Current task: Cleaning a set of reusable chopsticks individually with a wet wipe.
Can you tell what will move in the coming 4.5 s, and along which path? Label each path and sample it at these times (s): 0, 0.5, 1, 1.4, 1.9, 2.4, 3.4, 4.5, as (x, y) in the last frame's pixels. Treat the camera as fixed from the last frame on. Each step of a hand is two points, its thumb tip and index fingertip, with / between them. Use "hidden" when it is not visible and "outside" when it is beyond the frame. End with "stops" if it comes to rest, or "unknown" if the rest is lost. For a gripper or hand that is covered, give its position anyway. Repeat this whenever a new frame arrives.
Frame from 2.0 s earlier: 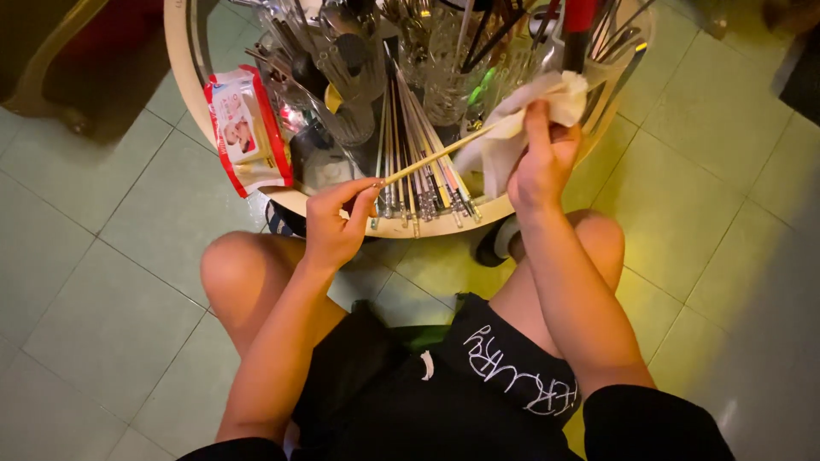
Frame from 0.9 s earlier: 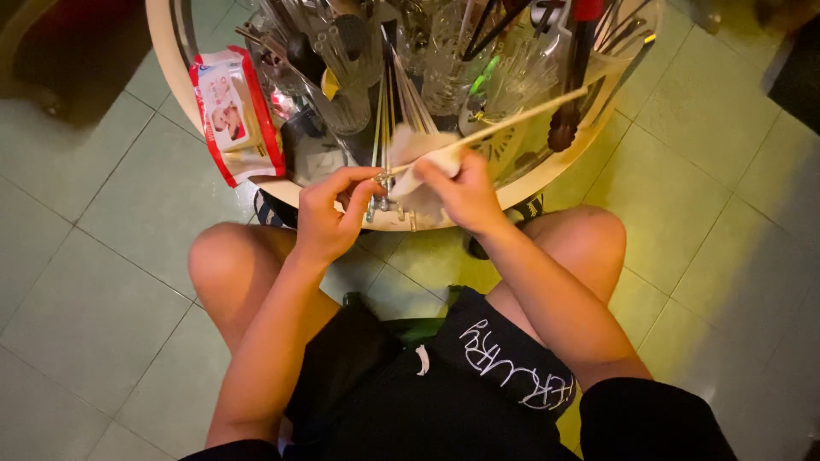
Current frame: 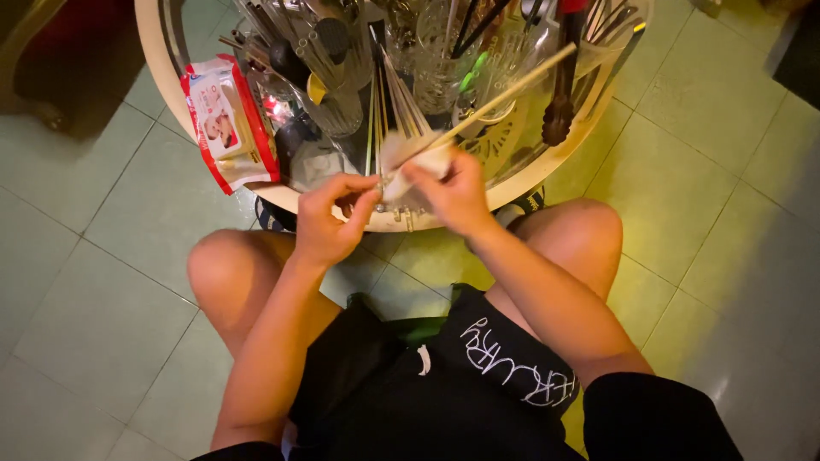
white wet wipe: (415, 160) (492, 116) (486, 111) (473, 126) (505, 100) (571, 76) (526, 89) (521, 96)
pale yellow chopstick: (477, 117) (454, 124) (420, 126) (473, 117) (451, 134) (382, 145) hidden hidden
left hand: (373, 192)/(373, 182) (342, 176)/(350, 176) (324, 169)/(314, 156) (361, 181)/(360, 176) (379, 196)/(375, 190) (367, 219)/(379, 225) outside (413, 197)/(403, 187)
right hand: (409, 171)/(411, 159) (515, 96)/(510, 88) (505, 99)/(511, 91) (479, 119)/(486, 119) (507, 94)/(509, 92) (621, 58)/(607, 49) (556, 75)/(533, 51) (529, 95)/(537, 91)

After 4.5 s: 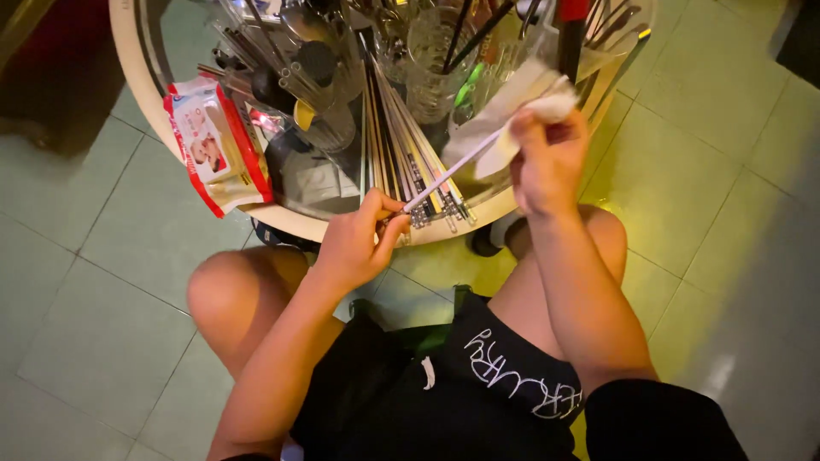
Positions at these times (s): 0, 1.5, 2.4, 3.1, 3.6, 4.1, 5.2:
white wet wipe: (515, 115) (482, 115) (496, 117) (484, 119) (486, 132) (423, 182) (441, 247)
pale lavender chopstick: (461, 163) (437, 164) (450, 150) (441, 149) (410, 168) (375, 235) (446, 247)
left hand: (406, 220)/(396, 209) (391, 217)/(384, 209) (376, 205)/(372, 194) (359, 204)/(368, 189) (315, 214)/(321, 205) (300, 312)/(301, 309) (402, 287)/(397, 277)
right hand: (523, 114)/(531, 110) (479, 127)/(482, 122) (496, 127)/(495, 117) (485, 124)/(487, 120) (515, 121)/(511, 127) (443, 167)/(441, 176) (452, 244)/(448, 240)

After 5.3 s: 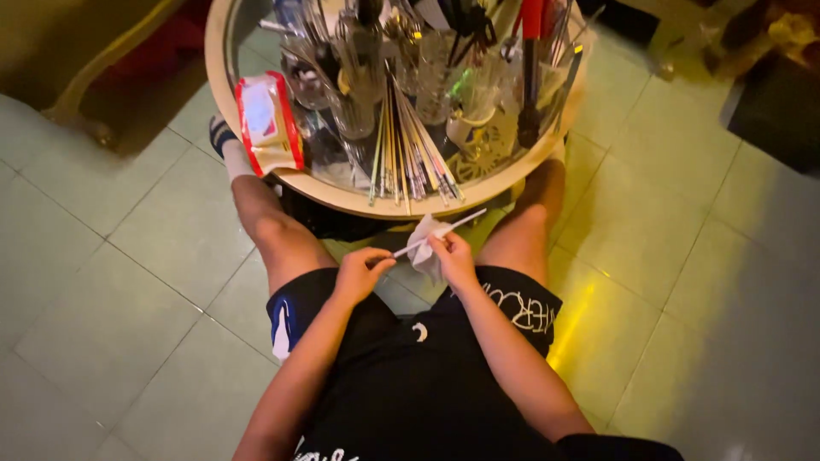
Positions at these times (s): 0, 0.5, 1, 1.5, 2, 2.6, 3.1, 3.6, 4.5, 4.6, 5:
white wet wipe: (427, 242) (453, 224) (471, 169) (435, 187) (452, 177) (488, 169) (442, 181) (503, 158) (480, 171) (474, 173) (442, 184)
pale lavender chopstick: (436, 234) (433, 230) (433, 185) (452, 175) (447, 180) (441, 191) (424, 206) (397, 154) hidden hidden hidden
black chopstick: hidden hidden hidden hidden hidden hidden hidden hidden (451, 22) (438, 55) (391, 175)
left hand: (393, 263)/(389, 255) (385, 252)/(384, 247) (375, 222)/(377, 212) (385, 221)/(385, 210) (374, 218)/(374, 209) (374, 220)/(372, 213) (392, 248)/(391, 244) (394, 204)/(393, 212) outside outside (357, 184)/(350, 187)
right hand: (432, 239)/(429, 239) (463, 219)/(461, 210) (490, 152)/(485, 152) (449, 180)/(450, 179) (461, 175)/(460, 179) (512, 159)/(504, 158) (453, 174)/(452, 172) (526, 150)/(520, 142) (503, 160)/(496, 152) (499, 163)/(492, 162) (463, 174)/(448, 159)

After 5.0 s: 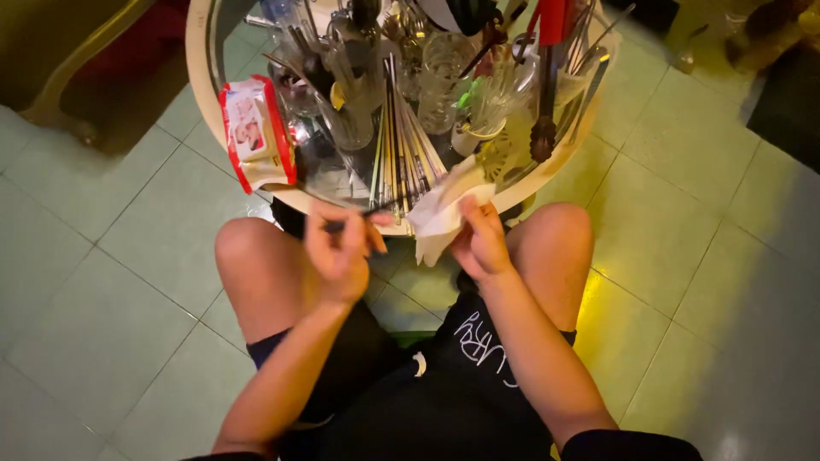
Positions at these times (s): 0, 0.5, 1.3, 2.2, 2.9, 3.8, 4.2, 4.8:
white wet wipe: (446, 207) (449, 219) (408, 231) (418, 239) (425, 225) (510, 191) (481, 193) (479, 192)
black chopstick: (391, 205) (444, 215) (437, 189) (442, 196) (454, 193) (463, 223) (450, 223) (445, 228)
left hand: (354, 216)/(347, 218) (397, 270)/(388, 262) (397, 262)/(394, 255) (397, 262)/(393, 259) (401, 266)/(398, 260) (402, 268)/(405, 252) (406, 269)/(407, 253) (404, 272)/(407, 258)
right hand: (469, 198)/(453, 180) (441, 206)/(442, 185) (412, 226)/(411, 205) (413, 233)/(405, 230) (425, 231)/(424, 222) (515, 188)/(510, 182) (491, 192)/(485, 197) (492, 190)/(489, 185)

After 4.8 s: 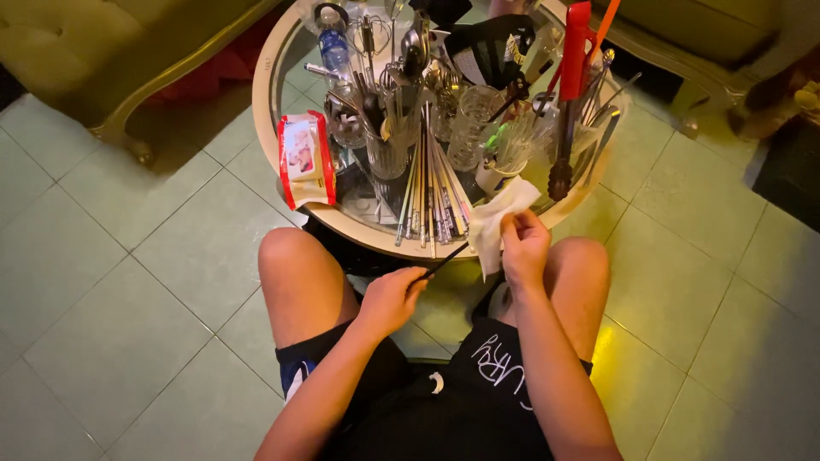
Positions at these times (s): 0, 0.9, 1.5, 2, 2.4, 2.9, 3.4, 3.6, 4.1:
white wet wipe: (497, 218) (526, 214) (461, 227) (486, 215) (529, 209) (453, 237) (540, 210) (535, 206) (429, 254)
black chopstick: (464, 247) (473, 231) (472, 220) (452, 236) (476, 239) (482, 210) (475, 241) (476, 240) (466, 215)
left hand: (424, 285)/(427, 272) (404, 261)/(410, 251) (410, 267)/(413, 257) (402, 261)/(404, 261) (414, 268)/(416, 268) (417, 272)/(419, 267) (419, 275)/(419, 270) (418, 274)/(418, 272) (413, 274)/(417, 268)
right hand: (509, 216)/(506, 212) (535, 207)/(528, 201) (467, 225)/(466, 214) (495, 214)/(496, 204) (545, 205)/(549, 190) (458, 242)/(454, 233) (553, 205)/(550, 197) (546, 203)/(548, 192) (438, 260)/(433, 246)

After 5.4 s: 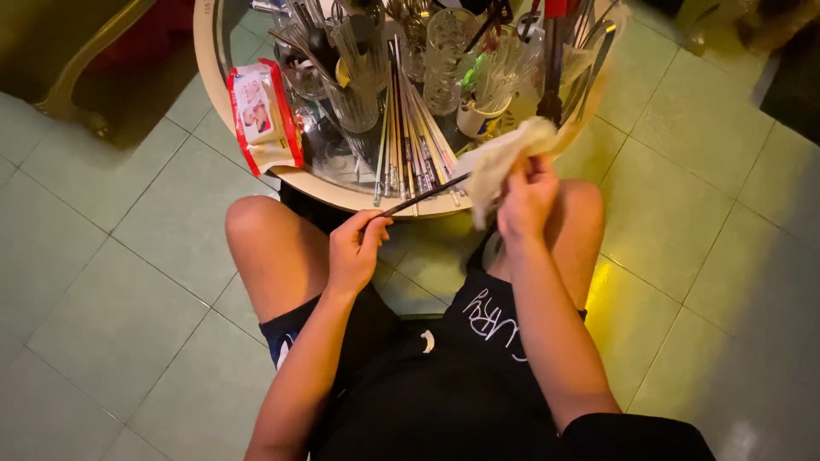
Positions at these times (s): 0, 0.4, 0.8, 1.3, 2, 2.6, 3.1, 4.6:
white wet wipe: (504, 160) (529, 161) (526, 162) (484, 171) (480, 164) (420, 196) (554, 139) (500, 165)
black chopstick: (442, 188) (453, 193) (448, 191) (442, 191) (439, 190) (458, 163) (407, 200) hidden
left hand: (382, 219)/(388, 220) (390, 221)/(389, 211) (382, 219)/(383, 212) (380, 218)/(385, 215) (385, 222)/(387, 221) (387, 222)/(390, 236) (385, 230)/(389, 247) (485, 1)/(511, 8)
right hand: (510, 156)/(512, 143) (550, 160)/(550, 150) (542, 163)/(539, 155) (492, 175)/(490, 172) (491, 162)/(492, 155) (428, 195)/(425, 184) (578, 138)/(579, 125) (525, 157)/(517, 146)

